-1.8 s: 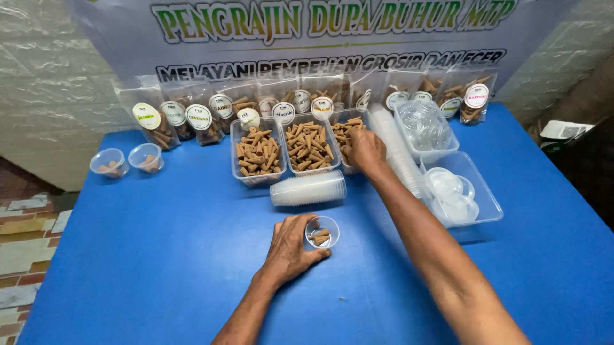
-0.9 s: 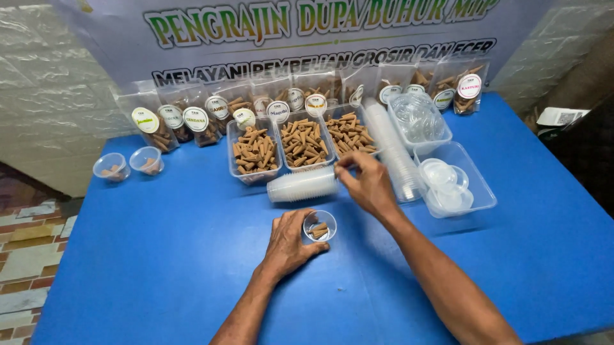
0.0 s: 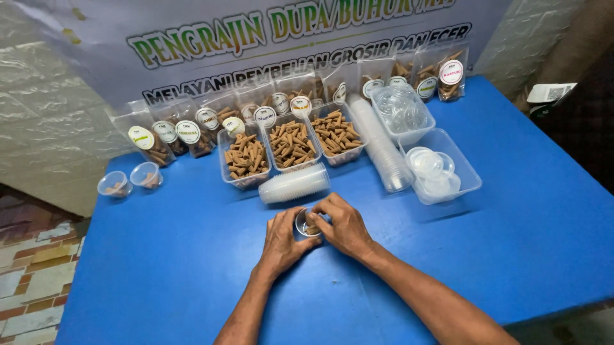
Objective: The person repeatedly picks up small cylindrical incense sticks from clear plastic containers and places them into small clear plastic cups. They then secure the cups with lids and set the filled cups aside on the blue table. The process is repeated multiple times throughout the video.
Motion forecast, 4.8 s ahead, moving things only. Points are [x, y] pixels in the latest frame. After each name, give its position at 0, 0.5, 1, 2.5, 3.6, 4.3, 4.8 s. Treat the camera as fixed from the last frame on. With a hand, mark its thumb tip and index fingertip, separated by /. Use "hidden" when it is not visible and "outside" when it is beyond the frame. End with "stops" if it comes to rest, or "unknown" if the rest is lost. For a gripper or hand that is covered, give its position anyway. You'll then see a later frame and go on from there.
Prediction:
right hand: [311, 216]/[313, 213] [316, 207]/[315, 207] [318, 208]/[317, 210] [321, 126]/[323, 134] [319, 211]/[318, 204] [322, 212]/[319, 209] [321, 213]/[318, 211]

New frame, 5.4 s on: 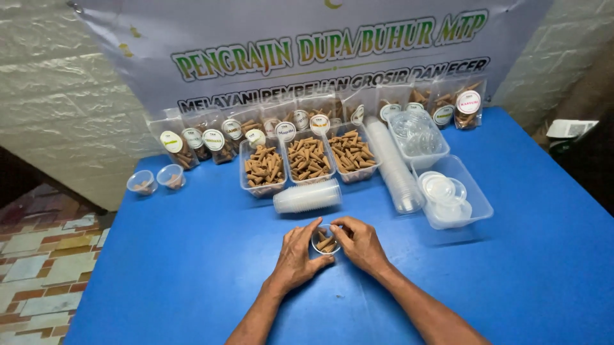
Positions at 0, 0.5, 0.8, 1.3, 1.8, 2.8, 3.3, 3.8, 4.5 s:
right hand: [332, 228]/[330, 226] [332, 229]/[329, 226] [331, 228]/[328, 226] [332, 228]/[329, 227] [333, 229]/[329, 227] [408, 181]/[411, 179] [442, 197]/[451, 171] [460, 185]/[462, 177] [456, 191]/[454, 185]

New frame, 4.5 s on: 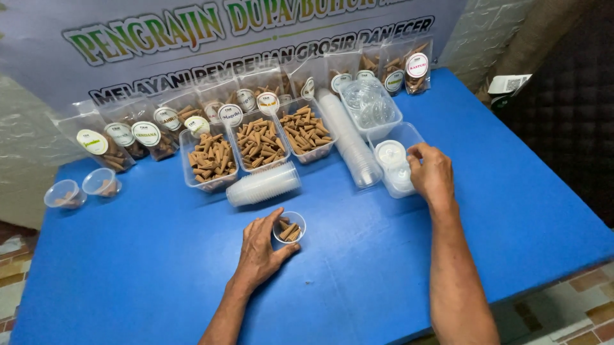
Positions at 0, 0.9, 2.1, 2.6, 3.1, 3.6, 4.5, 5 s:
round clear plastic lid: hidden hidden [402, 145] [400, 143] [324, 201] [293, 212] [272, 208] [283, 212]
round clear plastic lid: hidden hidden [402, 145] [400, 143] [324, 198] [296, 209] [403, 148] [388, 156]
left hand: [298, 249]/[284, 210] [297, 250]/[283, 210] [298, 250]/[283, 208] [300, 252]/[281, 206] [314, 206]/[309, 194] [279, 211]/[275, 200] [290, 217]/[260, 192] [300, 224]/[266, 192]
right hand: [411, 158]/[409, 153] [399, 154]/[401, 143] [418, 140]/[419, 138] [409, 140]/[409, 136] [331, 196]/[333, 193] [309, 221]/[311, 212] [415, 141]/[419, 137] [385, 149]/[386, 143]

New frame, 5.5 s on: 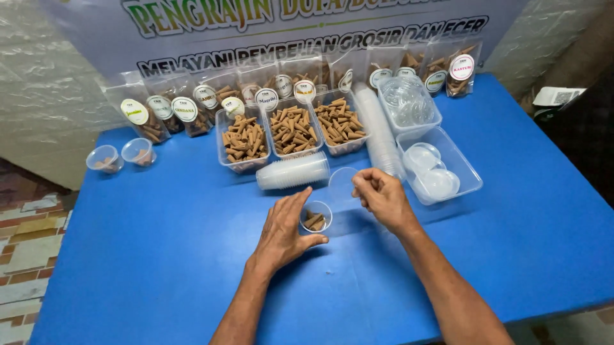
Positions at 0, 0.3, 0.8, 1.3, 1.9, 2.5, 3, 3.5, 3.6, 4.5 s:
small clear plastic cup: [316, 218] [314, 211] [314, 215] [311, 217] [308, 216] [315, 211] [313, 200] [309, 206] [309, 207] [318, 210]
round clear plastic lid: [345, 184] [334, 198] [315, 210] [315, 209] [312, 209] [318, 205] [316, 196] [311, 201] [311, 202] [321, 205]
left hand: [326, 243]/[310, 188] [328, 231]/[308, 186] [315, 209]/[313, 217] [310, 206]/[310, 212] [298, 196]/[300, 214] [321, 218]/[310, 197] [317, 207]/[305, 184] [304, 197]/[303, 182] [303, 197]/[303, 183] [336, 226]/[317, 192]
right hand: [354, 178]/[352, 182] [342, 186]/[342, 195] [324, 202]/[319, 203] [325, 209]/[323, 208] [326, 205]/[323, 203] [328, 205]/[329, 196] [322, 204]/[326, 184] [316, 204]/[317, 184] [321, 195]/[317, 186] [329, 192]/[327, 196]

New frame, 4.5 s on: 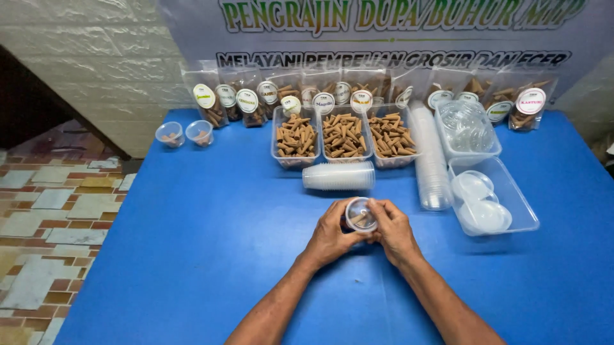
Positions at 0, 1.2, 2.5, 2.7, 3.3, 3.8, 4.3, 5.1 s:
small clear plastic cup: [361, 218] [172, 166] [160, 156] stops
round clear plastic lid: [362, 214] [172, 161] [159, 153] stops
left hand: [375, 237]/[361, 200] [190, 166]/[160, 169] [178, 156]/[152, 164] [177, 155]/[153, 165] [179, 156]/[150, 165] [166, 150]/[130, 159] stops
right hand: [371, 203]/[367, 206] [359, 213]/[346, 213] [353, 220]/[347, 212] [353, 220]/[347, 212] [354, 220]/[348, 213] [353, 219]/[348, 212] [409, 195]/[386, 188] [401, 197]/[380, 191]

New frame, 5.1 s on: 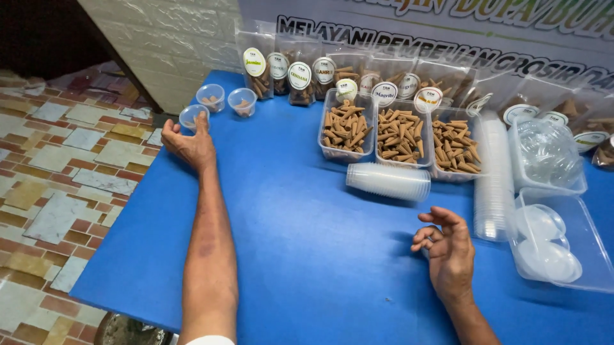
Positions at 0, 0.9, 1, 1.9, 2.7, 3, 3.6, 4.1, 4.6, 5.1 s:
small clear plastic cup: hidden hidden hidden [472, 198] [403, 238] stops
brown incense cone: hidden hidden hidden hidden hidden hidden hidden hidden [450, 152] [412, 232]
left hand: [202, 113]/[172, 120] [405, 214]/[407, 185] [410, 216]/[421, 188] [416, 210]/[430, 187] [405, 259]/[406, 216] [407, 264]/[410, 217] [408, 264]/[411, 217] [408, 264]/[411, 216] [408, 263]/[411, 213] [410, 264]/[406, 217]
right hand: [461, 226]/[435, 211] [433, 218]/[431, 222] [435, 212]/[440, 202] [488, 211]/[479, 213] [403, 249]/[414, 257] [445, 197]/[451, 191] [441, 159]/[442, 152] [451, 166]/[453, 157] [454, 162]/[450, 164] [421, 229]/[419, 223]

